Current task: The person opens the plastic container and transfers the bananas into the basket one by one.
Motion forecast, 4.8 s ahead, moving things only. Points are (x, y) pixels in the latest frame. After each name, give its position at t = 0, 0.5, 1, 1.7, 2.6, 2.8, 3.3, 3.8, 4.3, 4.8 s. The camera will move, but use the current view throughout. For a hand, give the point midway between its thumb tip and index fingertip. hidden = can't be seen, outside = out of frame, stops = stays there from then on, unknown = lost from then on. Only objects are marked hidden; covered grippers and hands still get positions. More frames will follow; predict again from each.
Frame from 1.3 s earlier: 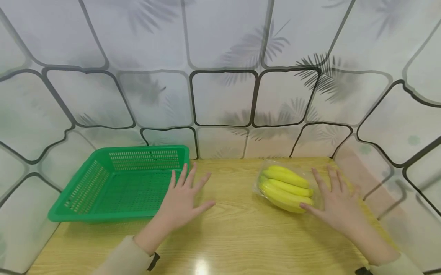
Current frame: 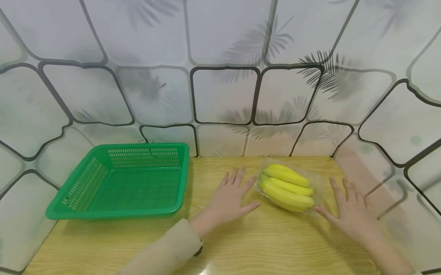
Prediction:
clear plastic container of bananas: (288, 188) (288, 188) (288, 188) (289, 187) (286, 188) (285, 187) (277, 187) (267, 188) (258, 189) (252, 192)
left hand: (258, 188) (265, 185) (269, 183) (275, 185) (271, 188) (269, 189) (262, 190) (251, 197) (243, 201) (236, 207)
right hand: (322, 190) (317, 191) (310, 189) (304, 189) (301, 189) (300, 188) (293, 187) (284, 186) (276, 188) (271, 191)

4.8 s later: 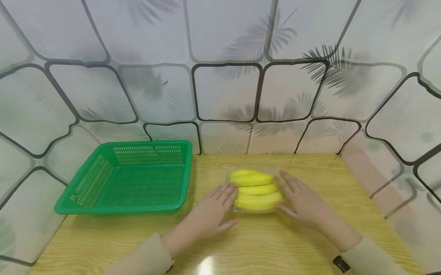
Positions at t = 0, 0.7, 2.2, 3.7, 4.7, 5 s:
clear plastic container of bananas: (254, 190) (245, 197) (237, 204) stops
left hand: (238, 205) (225, 211) (215, 219) (200, 208) (200, 210) (201, 213)
right hand: (274, 190) (268, 197) (260, 207) (248, 210) (228, 213) (221, 213)

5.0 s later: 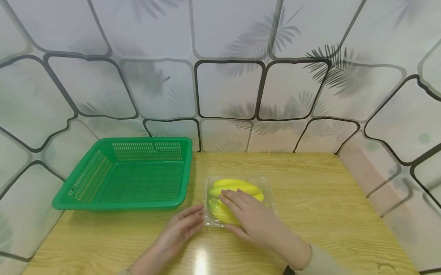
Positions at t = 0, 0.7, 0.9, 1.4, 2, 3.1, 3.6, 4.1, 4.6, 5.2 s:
right hand: (222, 210) (210, 211) (207, 211) (202, 210) stops

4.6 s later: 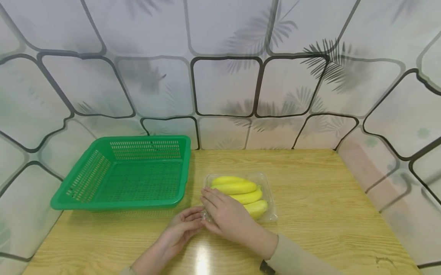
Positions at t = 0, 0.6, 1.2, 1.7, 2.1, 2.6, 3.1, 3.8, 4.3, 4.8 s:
left hand: (204, 213) (204, 213) (207, 220) (217, 231) (227, 233) (243, 237) (255, 232) (259, 223) (266, 221) (269, 221)
right hand: (201, 209) (202, 210) (215, 209) (227, 202) (239, 198) (254, 195) (266, 193) (269, 197) (267, 202) (268, 203)

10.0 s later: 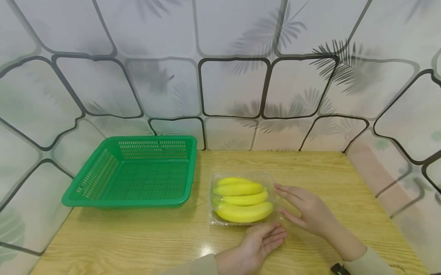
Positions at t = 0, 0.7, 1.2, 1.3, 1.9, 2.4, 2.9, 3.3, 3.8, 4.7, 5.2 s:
right hand: (276, 199) (278, 184) (278, 167) (279, 164) (275, 148) (271, 144) (270, 142) (270, 147) (272, 154) (273, 172) (272, 186)

